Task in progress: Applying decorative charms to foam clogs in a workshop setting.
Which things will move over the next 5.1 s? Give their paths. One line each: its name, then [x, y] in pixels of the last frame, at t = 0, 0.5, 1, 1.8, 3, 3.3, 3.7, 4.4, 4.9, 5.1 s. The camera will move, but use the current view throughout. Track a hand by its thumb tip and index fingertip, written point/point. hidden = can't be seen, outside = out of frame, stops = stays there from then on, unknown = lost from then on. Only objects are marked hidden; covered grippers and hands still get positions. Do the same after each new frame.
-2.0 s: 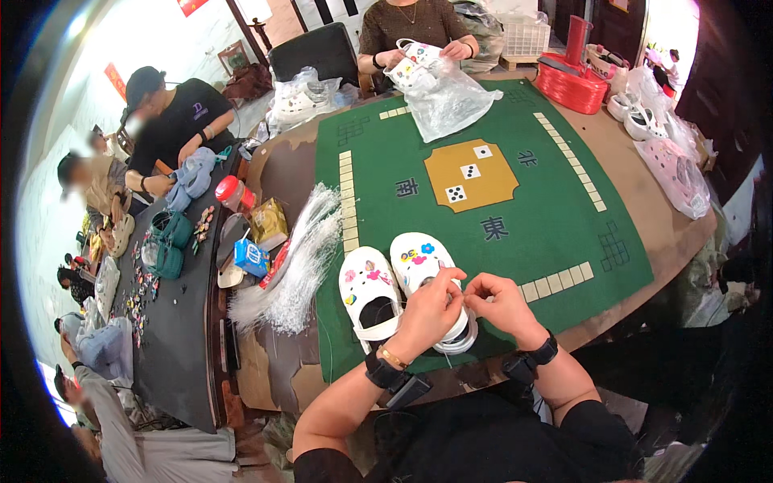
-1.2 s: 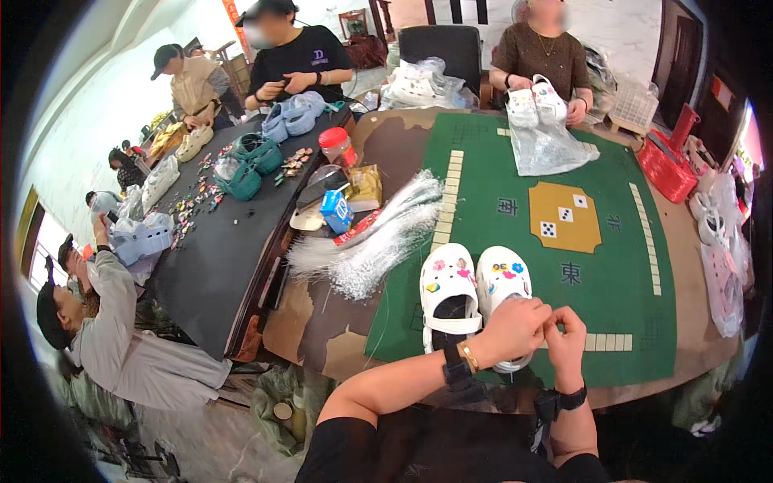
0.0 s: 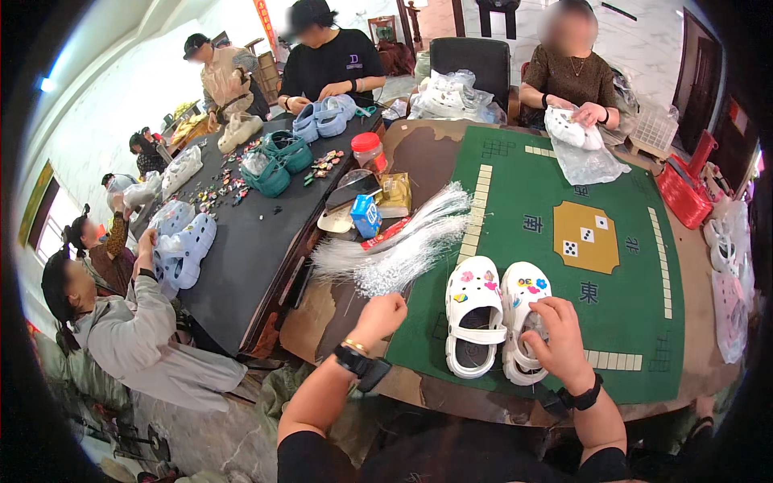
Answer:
thin clear plastic tie: hidden [392, 287] [515, 369] [551, 354] [529, 336] [525, 372] [512, 380] [510, 379] [509, 360] [519, 366]
left hand: [401, 307]/[399, 306] [409, 273]/[410, 277] [503, 385]/[503, 379] [465, 350]/[460, 317] [477, 340]/[474, 322] [473, 338]/[476, 318] [454, 322]/[459, 308] [448, 316]/[451, 312] [471, 318]/[473, 314] [472, 297]/[475, 298]
right hand: [528, 336]/[536, 307] [540, 333]/[550, 307] [531, 376]/[524, 364] [549, 363]/[554, 343] [530, 345]/[534, 330] [564, 368]/[559, 366] [548, 391]/[542, 391] [549, 387]/[543, 387] [532, 367]/[527, 366] [540, 377]/[540, 373]

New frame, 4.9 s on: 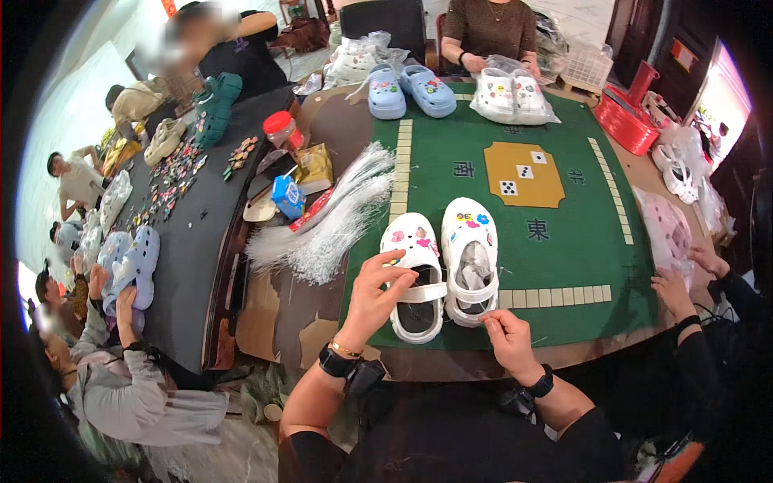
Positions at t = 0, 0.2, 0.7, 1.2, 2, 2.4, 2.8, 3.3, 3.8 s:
thin clear plastic tie: [465, 315] [477, 320] [498, 304] [481, 298] [481, 290] [484, 269] [481, 259] stops
left hand: [411, 280]/[414, 275] [405, 258]/[408, 258] [482, 279]/[475, 279] [481, 272]/[476, 275] [475, 269]/[470, 267] [486, 266]/[481, 261] [462, 257]/[465, 260] [467, 268]/[465, 271] [466, 269]/[471, 261]
right hand: [492, 318]/[487, 317] [505, 326]/[503, 322] [521, 340]/[521, 334] [484, 329]/[481, 322] [492, 314]/[486, 306] [485, 280]/[480, 271] [493, 269]/[486, 262] stops

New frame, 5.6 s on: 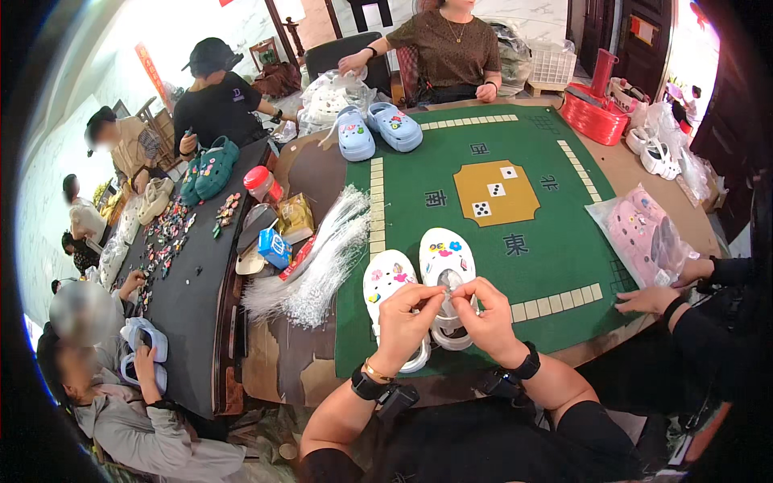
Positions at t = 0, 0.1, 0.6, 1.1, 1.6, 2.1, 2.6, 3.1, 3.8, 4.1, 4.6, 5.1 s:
white clog with pink flower charms: [391, 304] [391, 304] [391, 304] [391, 304] [391, 304] [391, 304] [391, 304] [391, 304] [391, 304] [422, 319] [460, 184] [623, 260]
white clog with blue flower charm: [449, 287] [449, 287] [449, 287] [449, 287] [449, 287] [449, 287] [449, 287] [449, 287] [451, 284] [466, 281] [506, 169] [653, 238]
left hand: [440, 298]/[441, 290] [441, 299]/[442, 290] [443, 299]/[442, 292] [452, 303]/[451, 297] [448, 305]/[442, 301] [445, 316]/[439, 313] [404, 300]/[391, 289] [341, 301]/[319, 277] [353, 294]/[336, 274] stops
right hand: [459, 301]/[458, 296] [459, 301]/[459, 296] [458, 300]/[458, 297] [465, 299]/[465, 297] [458, 306]/[460, 302] [456, 317]/[457, 312] [474, 299]/[471, 278] [457, 320]/[455, 291] [438, 323]/[435, 314] [464, 296]/[459, 287] [498, 182]/[496, 168] [497, 257]/[492, 229]

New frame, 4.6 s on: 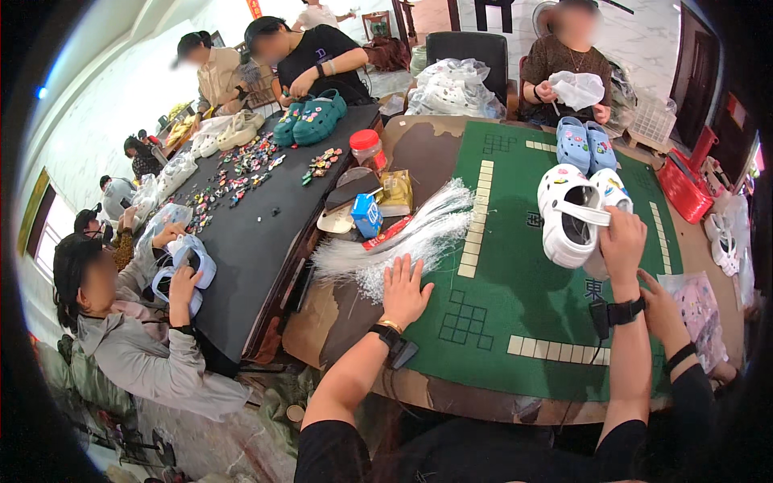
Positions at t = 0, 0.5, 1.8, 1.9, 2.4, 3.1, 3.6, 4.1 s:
white clog with pink flower charms: [569, 215] [672, 337] stops
white clog with blue flower charm: [608, 215] [701, 326] stops
thin clear plastic tie: hidden hidden [532, 291] [548, 297] [608, 318] hidden hidden [623, 305]
left hand: [430, 285]/[419, 261] [429, 285]/[423, 258] [405, 276]/[400, 249] [402, 274]/[401, 251] [422, 311]/[421, 281] [443, 340]/[442, 315] [475, 318]/[477, 299] [379, 280]/[421, 270]
right hand: [606, 227]/[609, 213] [576, 296]/[583, 268] [538, 308]/[532, 321] [567, 314]/[563, 324] [611, 328]/[604, 336] [613, 324]/[610, 329] [622, 325]/[616, 331] [617, 315]/[611, 313]

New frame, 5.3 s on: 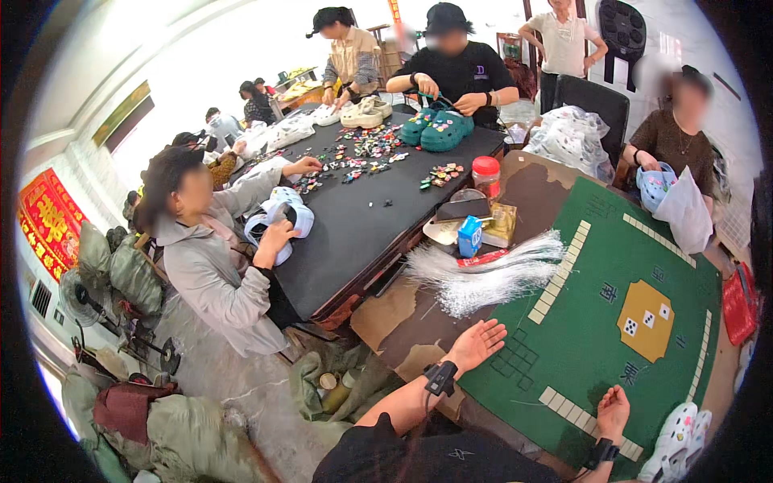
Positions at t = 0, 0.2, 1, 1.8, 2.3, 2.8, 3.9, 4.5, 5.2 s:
teal clog with charms and stuffing: [447, 130] [447, 130] [447, 130] [447, 130] [447, 130] [447, 130] [388, 187] [393, 195] [389, 202]
teal clog with charms: [418, 126] [418, 126] [418, 126] [418, 126] [418, 126] [418, 126] [383, 161] [392, 166] [397, 157]
left hand: [480, 320]/[495, 321] [482, 321]/[496, 321] [482, 323]/[495, 323] [493, 336]/[478, 348] [466, 319]/[451, 337] [424, 295]/[414, 317] [355, 176]/[346, 169] [381, 160]/[381, 156] [372, 173]/[372, 171]
right hand: [622, 387]/[617, 387] [621, 388]/[616, 387] [621, 389]/[617, 389] [614, 383]/[609, 384] [599, 379]/[594, 382] [600, 377]/[594, 381] [598, 379]/[592, 381] [600, 395]/[596, 395] [598, 389]/[591, 393]

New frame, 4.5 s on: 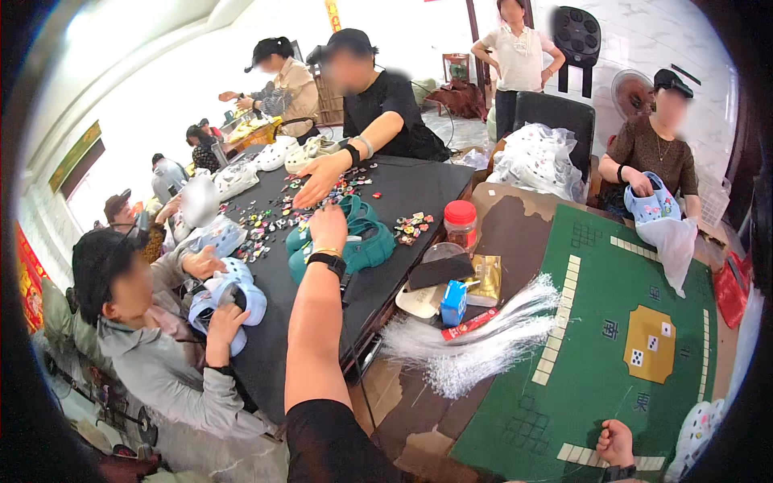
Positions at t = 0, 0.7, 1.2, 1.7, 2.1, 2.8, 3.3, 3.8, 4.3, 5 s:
teal clog with charms and stuffing: [353, 254] [355, 274] [550, 414] [583, 408] [582, 408] [584, 407] [600, 408] stops
teal clog with charms: [348, 220] [359, 218] [600, 414] [615, 416] [615, 413] [618, 409] [618, 409] [618, 409] [618, 409] [629, 414]
thin clear plastic tie: [621, 403] hidden hidden hidden hidden [566, 440] [602, 453] [599, 429] [607, 419] [622, 419]
left hand: [335, 218]/[334, 212] [326, 243]/[326, 240] [571, 403]/[577, 401] [553, 448]/[566, 431] [570, 423]/[565, 413] [563, 414]/[554, 413] [573, 379]/[578, 381] [614, 398]/[611, 404] [621, 411]/[615, 409] [619, 405]/[612, 405]
right hand: [612, 423]/[608, 425] [610, 420]/[603, 426] [623, 419]/[613, 417] [603, 464]/[624, 436] [617, 432]/[620, 429] [569, 441]/[562, 443] [609, 466]/[608, 465] [591, 458]/[594, 447] [595, 442]/[599, 429] [614, 443]/[627, 433]

